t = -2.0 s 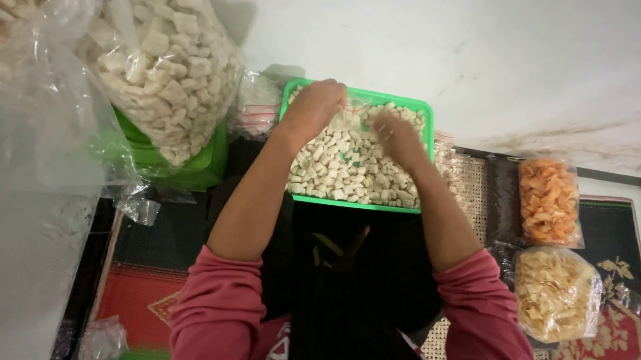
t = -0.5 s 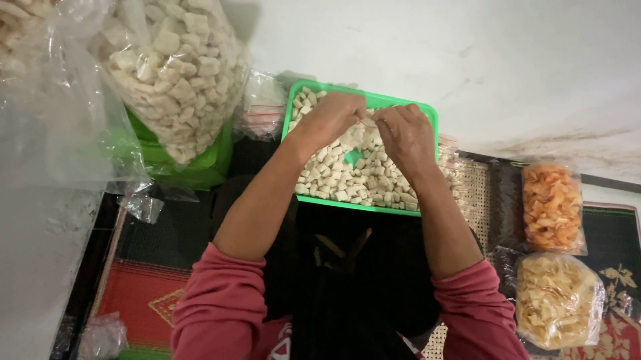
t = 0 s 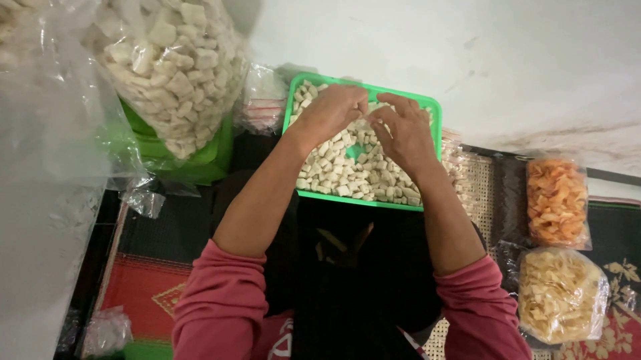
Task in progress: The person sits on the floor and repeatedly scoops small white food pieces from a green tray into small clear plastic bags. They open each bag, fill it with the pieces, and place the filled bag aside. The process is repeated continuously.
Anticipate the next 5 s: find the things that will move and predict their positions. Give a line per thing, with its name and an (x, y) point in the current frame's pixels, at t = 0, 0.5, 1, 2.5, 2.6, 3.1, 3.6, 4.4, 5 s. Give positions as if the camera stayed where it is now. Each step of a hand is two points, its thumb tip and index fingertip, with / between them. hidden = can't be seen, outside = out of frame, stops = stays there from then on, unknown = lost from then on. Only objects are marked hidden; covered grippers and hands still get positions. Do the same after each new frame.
small clear plastic zip bag: (367, 118) (364, 107) (363, 112) (364, 129) (365, 127) (369, 122) (375, 120) (476, 172) (456, 170)
left hand: (363, 116)/(361, 114) (354, 99)/(354, 97) (348, 100)/(353, 101) (359, 123)/(362, 122) (359, 118)/(362, 117) (366, 123)/(374, 112) (372, 123)/(367, 120) (374, 111)/(381, 104) (367, 144)/(370, 138)
right hand: (375, 123)/(375, 120) (358, 146)/(351, 132) (381, 134)/(371, 123) (379, 123)/(371, 120) (375, 128)/(370, 117) (373, 127)/(378, 120) (378, 120)/(383, 116) (479, 168)/(478, 166) (454, 173)/(453, 172)

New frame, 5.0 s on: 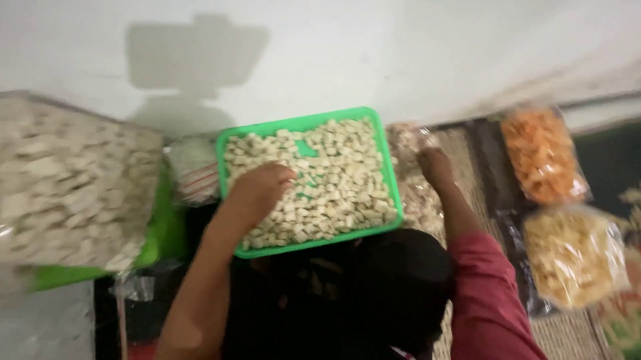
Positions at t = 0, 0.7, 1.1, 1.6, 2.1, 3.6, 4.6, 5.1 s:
left hand: (291, 184)/(295, 174) (294, 195)/(297, 187) (270, 203)/(279, 198) (264, 206)/(270, 204) (264, 200)/(269, 200) (271, 194)/(275, 194) (280, 184)/(282, 180) (283, 199)/(275, 194)
right hand: (419, 156)/(419, 155) (307, 142)/(296, 134) (192, 196)/(187, 176) (208, 185)/(211, 177) (226, 199)/(218, 186) (220, 194)/(221, 187) (275, 176)/(268, 165) (280, 184)/(274, 173)

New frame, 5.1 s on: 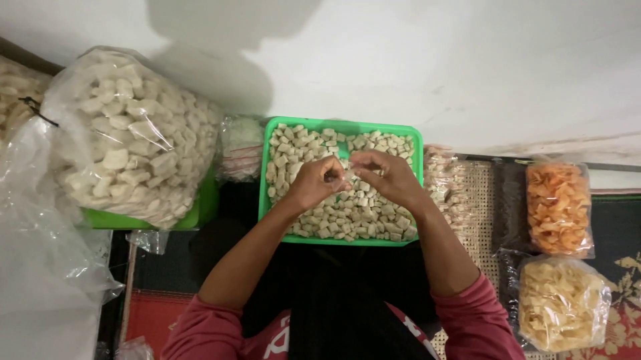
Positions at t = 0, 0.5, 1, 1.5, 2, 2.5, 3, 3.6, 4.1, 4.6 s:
small clear plastic zip bag: (349, 175) (346, 177) (340, 176) (343, 168) (354, 170) (346, 165) (330, 148) (311, 140) (340, 146) (338, 161)
left hand: (349, 185)/(343, 179) (347, 176)/(342, 176) (347, 174)/(330, 176) (354, 180)/(345, 152) (340, 175)/(337, 181) (344, 167)/(357, 148) (315, 150)/(313, 149) (302, 138)/(292, 143) (313, 154)/(320, 142) (329, 159)/(332, 159)
right hand: (356, 171)/(352, 159) (354, 170)/(354, 164) (348, 179)/(341, 171) (354, 172)/(355, 164) (368, 169)/(368, 160) (353, 165)/(350, 162) (346, 161)/(348, 134) (332, 184)/(330, 177) (355, 150)/(354, 139) (345, 161)/(339, 153)

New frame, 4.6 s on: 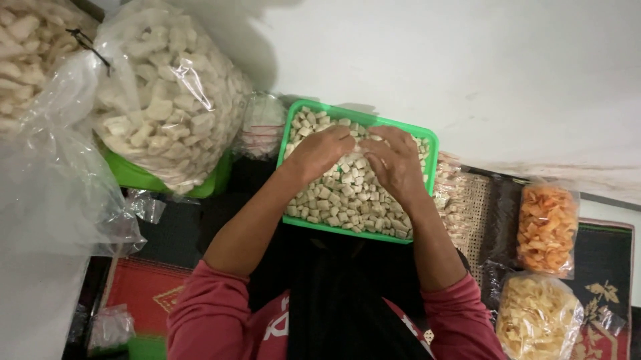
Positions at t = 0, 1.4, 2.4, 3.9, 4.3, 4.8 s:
small clear plastic zip bag: (357, 150) (350, 132) (352, 138) (330, 100) (332, 98) (346, 116)
left hand: (348, 146)/(350, 147) (334, 133)/(331, 138) (340, 128)/(336, 134) (313, 101)/(311, 108) (322, 102)/(313, 106) (334, 114)/(329, 115)
right hand: (365, 151)/(360, 142) (365, 128)/(360, 112) (367, 132)/(363, 125) (308, 160)/(300, 152) (319, 171)/(310, 159) (371, 138)/(365, 121)

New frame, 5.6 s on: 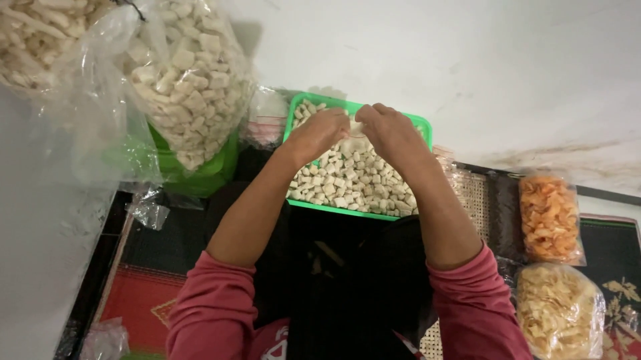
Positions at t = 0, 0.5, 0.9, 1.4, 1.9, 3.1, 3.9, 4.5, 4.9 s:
small clear plastic zip bag: (353, 138) (348, 144) (342, 119) (344, 123) (352, 134) (348, 145) (352, 142) (346, 113) (345, 120)
left hand: (350, 135)/(346, 132) (347, 133)/(346, 131) (335, 119)/(325, 118) (335, 123)/(330, 120) (345, 127)/(342, 128) (350, 132)/(339, 132) (348, 128)/(339, 131) (331, 107)/(323, 116) (337, 113)/(323, 119)
right hand: (364, 129)/(361, 123) (355, 135)/(357, 126) (370, 138)/(366, 129) (353, 169)/(352, 164) (360, 131)/(362, 119) (358, 138)/(354, 135) (366, 133)/(363, 133) (370, 120)/(372, 105) (341, 163)/(341, 166)

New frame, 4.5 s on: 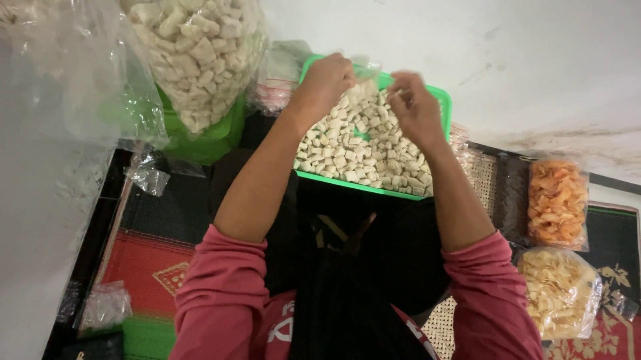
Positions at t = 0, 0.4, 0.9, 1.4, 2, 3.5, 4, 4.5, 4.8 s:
small clear plastic zip bag: (365, 85) (362, 92) (373, 101) (365, 113) (363, 97) (355, 105) (360, 114) (364, 107) (358, 101)
left hand: (347, 78)/(339, 87) (353, 84)/(338, 91) (355, 104)/(350, 104) (370, 106)/(363, 99) (347, 90)/(342, 97) (350, 98)/(343, 99) (362, 104)/(356, 104) (359, 101)/(351, 101) (352, 98)/(343, 97)
right hand: (389, 95)/(393, 78) (353, 140)/(352, 143) (399, 94)/(397, 81) (375, 106)/(372, 106) (386, 110)/(380, 121) (389, 106)/(386, 94) (371, 106)/(365, 103) (390, 99)/(377, 84) (361, 139)/(359, 127)

